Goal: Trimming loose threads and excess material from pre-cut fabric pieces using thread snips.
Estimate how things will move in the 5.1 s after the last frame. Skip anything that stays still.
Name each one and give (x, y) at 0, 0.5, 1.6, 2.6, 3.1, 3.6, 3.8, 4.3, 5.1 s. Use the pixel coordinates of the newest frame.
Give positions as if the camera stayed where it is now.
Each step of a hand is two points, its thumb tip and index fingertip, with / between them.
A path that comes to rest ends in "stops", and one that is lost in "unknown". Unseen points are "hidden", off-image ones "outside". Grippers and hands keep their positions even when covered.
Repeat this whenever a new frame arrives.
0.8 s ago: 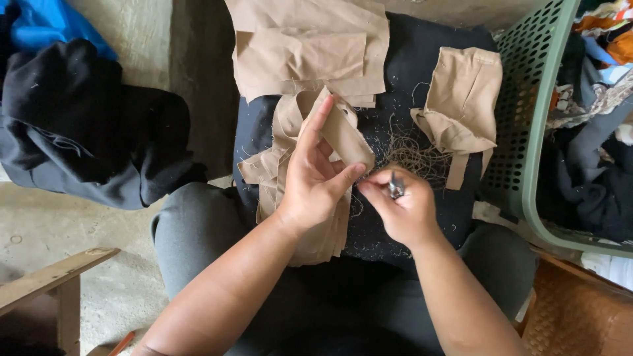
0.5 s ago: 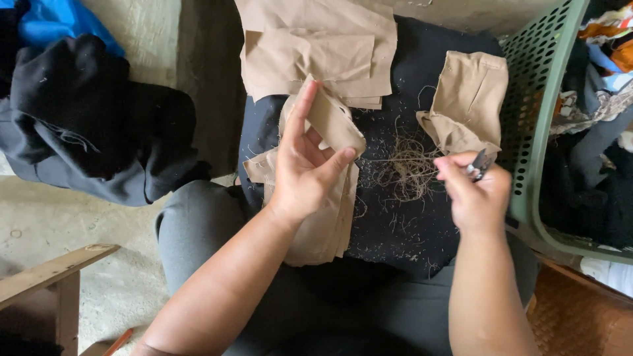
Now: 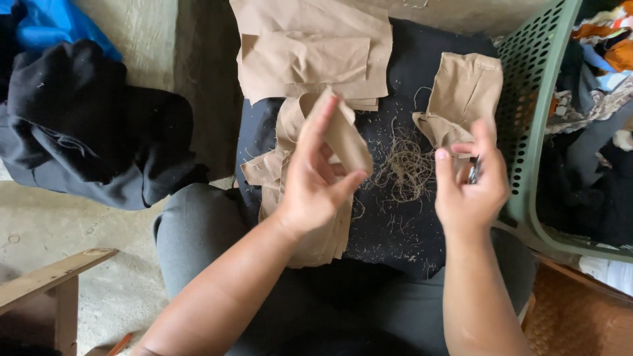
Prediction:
metal thread snips: (474, 170) (426, 181) (400, 194) (414, 180) (427, 170) (428, 172) (435, 173) (425, 173) (422, 168)
long narrow beige fabric strip: (347, 138) (371, 152) (346, 162) (363, 173) (357, 172) (360, 176) (366, 180) (366, 176) (374, 197)
left hand: (364, 175)/(331, 97) (397, 220)/(390, 146) (359, 172)/(360, 115) (382, 199)/(380, 124) (372, 186)/(367, 112) (375, 189)/(351, 129) (386, 207)/(369, 140) (369, 185)/(341, 111) (382, 182)/(376, 155)
right hand: (444, 148)/(478, 124) (389, 173)/(392, 170) (363, 203)/(363, 199) (378, 182)/(376, 178) (403, 176)/(395, 174) (415, 165)/(407, 166) (430, 161)/(422, 162) (400, 179)/(396, 165) (388, 172)/(387, 172)

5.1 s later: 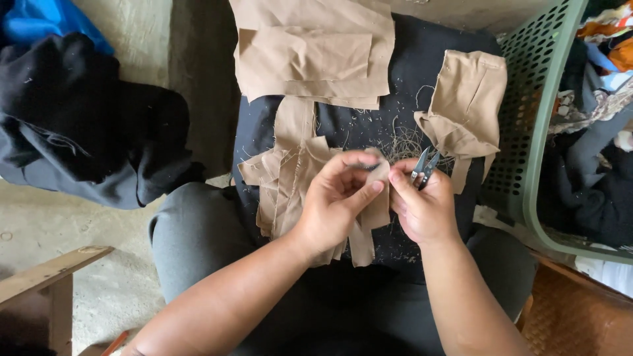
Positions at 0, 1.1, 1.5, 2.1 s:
metal thread snips: (423, 169) (430, 176) (434, 177) (443, 167)
long narrow beige fabric strip: (375, 198) (363, 163) (378, 165) (382, 158)
left hand: (383, 183)/(378, 156) (344, 147)/(329, 108) (385, 188)/(375, 198) (379, 192)/(394, 184)
right hand: (389, 173)/(388, 172) (417, 169)/(412, 174) (426, 168)/(418, 173) (437, 155)/(428, 156)

